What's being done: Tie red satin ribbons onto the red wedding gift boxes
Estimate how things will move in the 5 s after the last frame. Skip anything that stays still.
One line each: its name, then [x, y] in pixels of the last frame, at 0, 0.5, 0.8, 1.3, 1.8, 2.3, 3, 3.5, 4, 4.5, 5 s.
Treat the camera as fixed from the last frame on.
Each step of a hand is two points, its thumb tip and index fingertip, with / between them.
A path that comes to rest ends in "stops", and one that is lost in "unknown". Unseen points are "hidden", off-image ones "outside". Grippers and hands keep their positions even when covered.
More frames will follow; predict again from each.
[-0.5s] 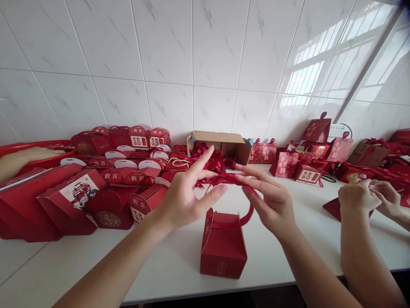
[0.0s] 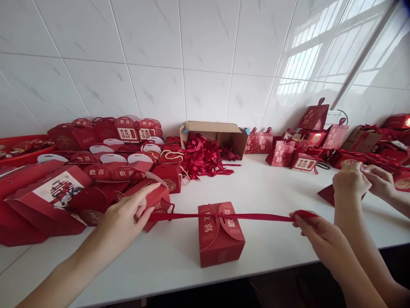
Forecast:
red satin ribbon: [218, 216] [218, 216] [217, 217] [218, 220] [218, 218] [218, 221] [219, 221] [224, 219] [229, 212] [225, 215] [214, 216]
left hand: [152, 204]/[160, 184] [202, 219]/[200, 214] [208, 224]/[203, 214] [212, 223]/[193, 227] [209, 220]/[188, 227] [210, 220]/[191, 227] [209, 211]/[194, 223] [215, 214]/[211, 203] [220, 205]/[220, 194] [206, 213]/[202, 211] [213, 212]/[195, 231]
right hand: [292, 215]/[289, 218] [247, 208]/[241, 207] [233, 215]/[238, 220] [235, 227]/[249, 240] [235, 226]/[252, 242] [243, 217]/[255, 234] [242, 220]/[248, 234] [253, 213]/[252, 230] [234, 218]/[228, 204] [225, 213]/[221, 224] [219, 220]/[214, 221]

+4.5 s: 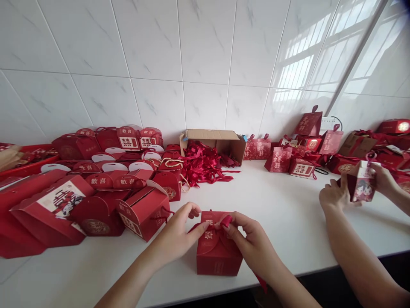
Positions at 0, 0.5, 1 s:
red satin ribbon: [224, 222] [213, 224] [227, 209]
left hand: [206, 221]/[202, 218] [212, 220]/[195, 239] [234, 205]/[234, 200]
right hand: [224, 221]/[220, 232] [219, 228]/[213, 229] [217, 224]/[219, 241]

